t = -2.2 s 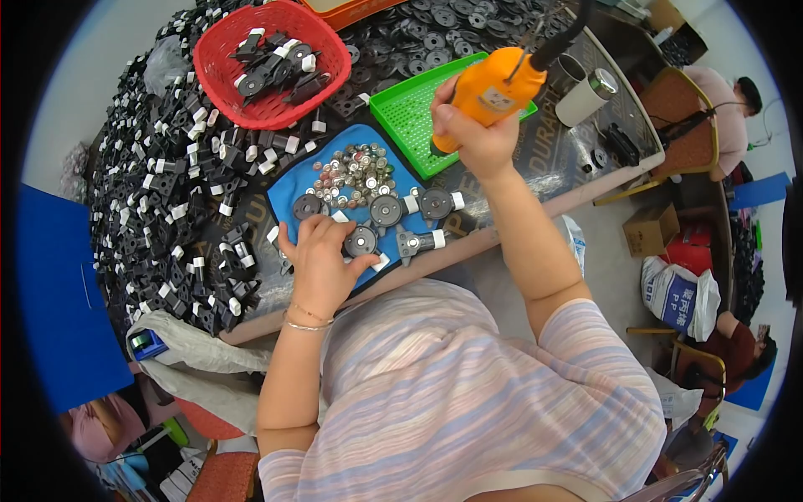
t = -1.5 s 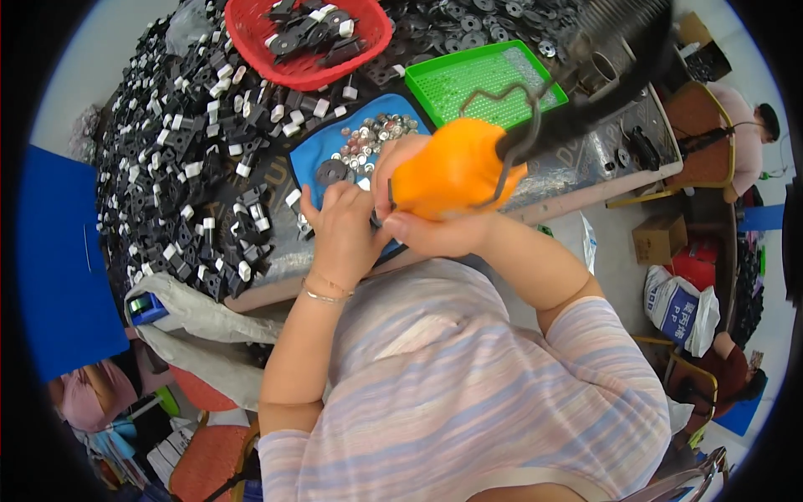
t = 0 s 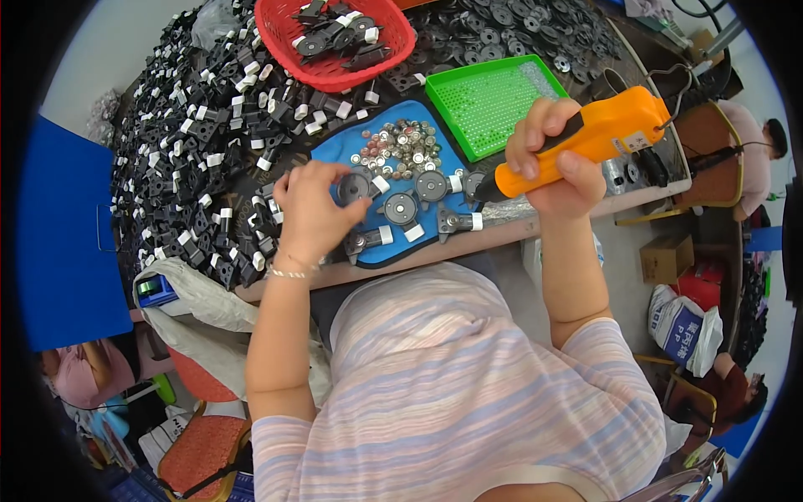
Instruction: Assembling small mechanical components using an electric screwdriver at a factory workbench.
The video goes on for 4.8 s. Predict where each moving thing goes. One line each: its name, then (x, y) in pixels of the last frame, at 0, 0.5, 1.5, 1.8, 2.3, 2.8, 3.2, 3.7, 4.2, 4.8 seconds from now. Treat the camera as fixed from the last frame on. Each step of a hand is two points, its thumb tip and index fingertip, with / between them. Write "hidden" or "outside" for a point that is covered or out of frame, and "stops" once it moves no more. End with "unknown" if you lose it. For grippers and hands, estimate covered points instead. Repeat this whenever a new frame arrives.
orange electric screwdriver: (585, 141) (568, 145) (554, 139) (560, 137) (561, 139) (589, 128) (571, 87) (566, 83) (588, 87) (421, 105)
black pulley assembly with white tip: (359, 192) (361, 201) (364, 202) (358, 200) (356, 202) (362, 201) (374, 191) (374, 191) (376, 191) (383, 190)
left hand: (362, 204)/(344, 176) (369, 212)/(338, 191) (371, 221)/(352, 193) (369, 219)/(346, 193) (367, 221)/(344, 193) (372, 219)/(352, 191) (377, 211)/(370, 175) (379, 213)/(371, 176) stops
right hand: (567, 164)/(549, 125) (543, 172)/(527, 135) (530, 169)/(515, 133) (534, 168)/(522, 131) (536, 169)/(523, 132) (572, 145)/(563, 109) (525, 84)/(538, 67) (520, 82)/(531, 65) (544, 85)/(547, 65) (362, 146)/(366, 123)

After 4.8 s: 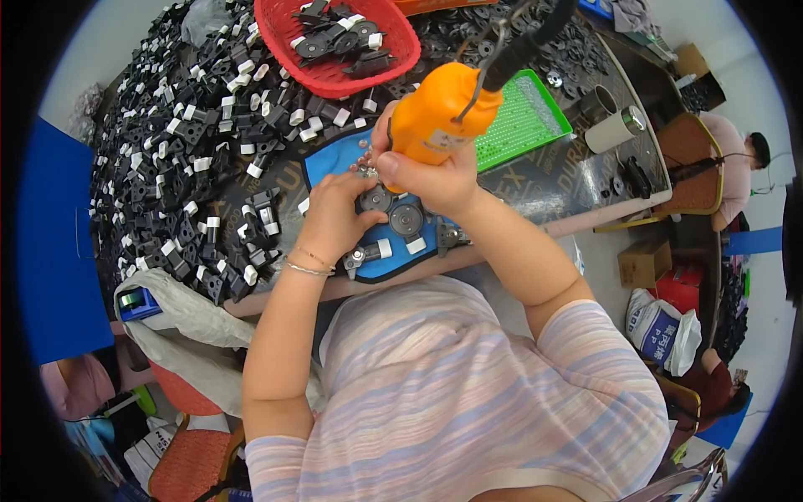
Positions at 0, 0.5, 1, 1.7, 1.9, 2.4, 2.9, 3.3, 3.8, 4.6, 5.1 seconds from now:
orange electric screwdriver: (439, 119) (491, 130) (530, 100) (581, 112) (574, 109) (566, 105) (613, 142) (533, 173) (485, 186) (585, 110) (559, 103)
black pulley assembly with white tip: (376, 200) (377, 200) (358, 192) (403, 251) (395, 232) (378, 219) (404, 244) (412, 237) (402, 238) (409, 227) (406, 227)
left hand: (379, 221)/(372, 184) (379, 220)/(374, 185) (362, 213)/(354, 177) (405, 273)/(410, 234) (396, 257)/(400, 216) (384, 241)/(378, 201) (406, 264)/(408, 227) (412, 257)/(413, 223) (414, 254)/(415, 218) (415, 249)/(409, 213) (417, 254)/(405, 211)
right hand: (376, 158)/(381, 134) (436, 178)/(427, 143) (475, 139)/(465, 100) (541, 108)/(551, 91) (533, 107)/(541, 89) (523, 106)/(531, 90) (575, 144)/(577, 115) (454, 215)/(456, 173) (416, 233)/(420, 203) (538, 112)/(547, 91) (517, 101)/(525, 87)

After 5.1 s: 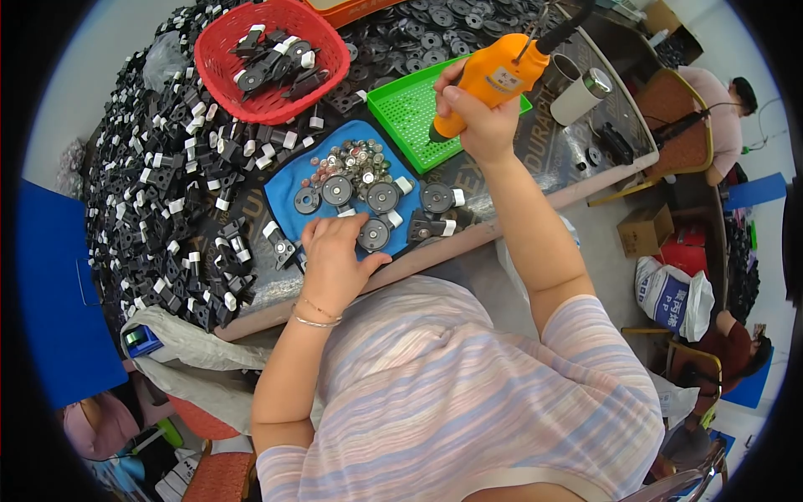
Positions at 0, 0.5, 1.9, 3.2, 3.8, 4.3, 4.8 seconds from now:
orange electric screwdriver: (494, 80) (490, 80) (529, 129) (590, 151) (589, 144) stops
black pulley assembly with white tip: (336, 191) (336, 191) (336, 191) (336, 191) (334, 191) (268, 47) hidden
black pulley assembly with white tip: (383, 197) (383, 197) (383, 197) (343, 127) hidden hidden hidden
black pulley assembly with white tip: (373, 235) (375, 234) (375, 238) (338, 138) (262, 73) hidden hidden
left hand: (384, 261)/(365, 219) (384, 260)/(367, 222) (378, 258)/(368, 220) (325, 127)/(339, 118) (343, 201)/(329, 168) (314, 130)/(286, 84) (433, 245)/(417, 203)
right hand: (447, 90)/(454, 72) (442, 91)/(449, 74) (492, 183)/(471, 142) (554, 172)/(552, 139) (560, 160)/(553, 127) (554, 161)/(548, 128) (551, 156)/(545, 124)

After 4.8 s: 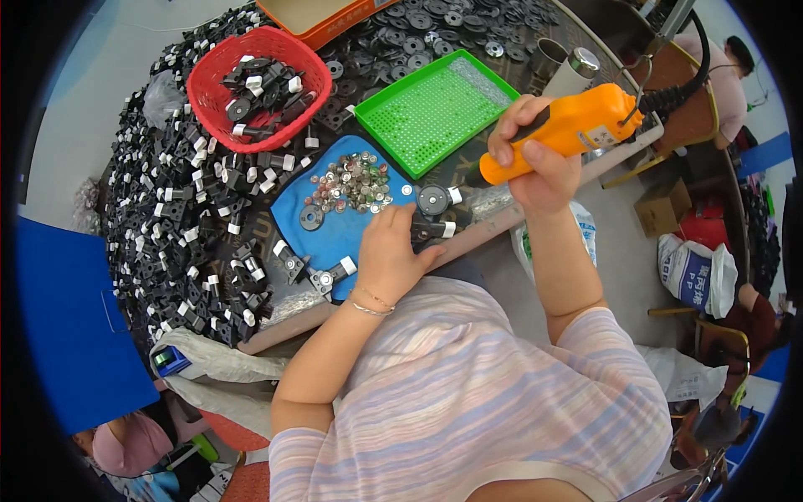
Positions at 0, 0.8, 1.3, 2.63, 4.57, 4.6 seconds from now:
orange electric screwdriver: (567, 129) (560, 121) (554, 124) (543, 126) (467, 88) (466, 88)
black bracket with white tip: (429, 230) (381, 238) (383, 238) (383, 238) (389, 244) (389, 245)
black round disc: (311, 217) (311, 217) (311, 216) (325, 222) (380, 234) (380, 234)
left hand: (437, 248)/(416, 209) (384, 254)/(374, 215) (367, 238)/(347, 212) (318, 226)/(313, 209) (396, 251)/(372, 226) (396, 251)/(373, 225)
right hand: (529, 150)/(521, 117) (520, 138)/(519, 104) (525, 143)/(517, 110) (510, 147)/(508, 112) (418, 108)/(424, 82) (418, 108)/(424, 82)

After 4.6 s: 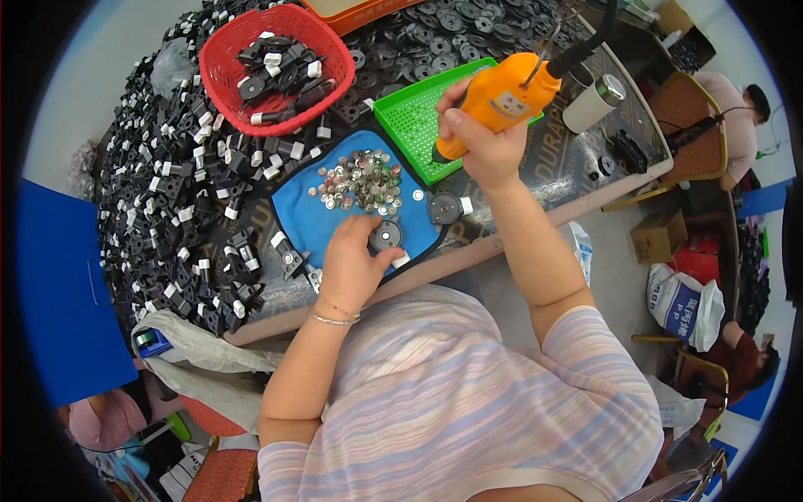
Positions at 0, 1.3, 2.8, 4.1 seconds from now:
orange electric screwdriver: (499, 100) (458, 163) (498, 105) (402, 165)
right hand: (447, 112)/(456, 87) (385, 208)/(392, 174) (446, 118)/(453, 98) (352, 234)/(345, 189)

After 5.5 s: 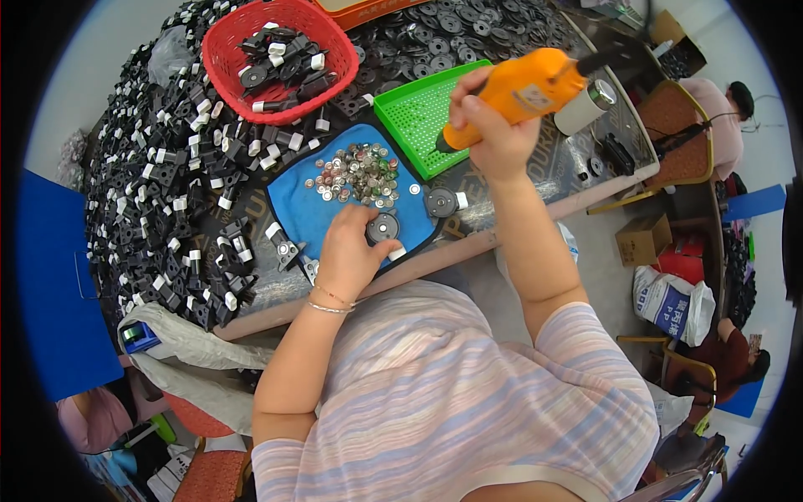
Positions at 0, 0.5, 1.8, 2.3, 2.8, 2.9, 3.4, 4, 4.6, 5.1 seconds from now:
orange electric screwdriver: (517, 93) (470, 182) (557, 131) (586, 159) (571, 161) (575, 165) (552, 166) (544, 166) (549, 170) (550, 188)
black pulley assembly with white tip: (440, 202) (440, 202) (440, 202) (443, 204) (441, 204) (432, 202) (259, 47) stops
black bracket with white tip: (390, 241) (391, 240) (375, 209) hidden hidden hidden hidden hidden hidden hidden
black round disc: (383, 228) (384, 227) (367, 193) hidden hidden hidden hidden hidden hidden hidden
black bracket with white tip: (284, 246) (284, 246) (284, 246) (284, 246) (284, 246) (284, 246) (279, 242) (334, 232) (398, 223) (398, 223)
left hand: (396, 246)/(376, 217) (396, 244)/(379, 215) (373, 210)/(357, 173) (441, 207)/(434, 175) (443, 215)/(437, 173) (425, 199)/(421, 157) (288, 253)/(273, 209) (343, 245)/(329, 202) (294, 189)/(290, 179) (356, 102)/(358, 80)
right hand: (463, 103)/(469, 83) (398, 230)/(403, 196) (517, 167)/(502, 132) (554, 178)/(551, 146) (538, 177)/(539, 148) (538, 179)/(540, 151) (531, 180)/(525, 148) (515, 186)/(511, 150) (527, 190)/(522, 154) (512, 209)/(518, 174)

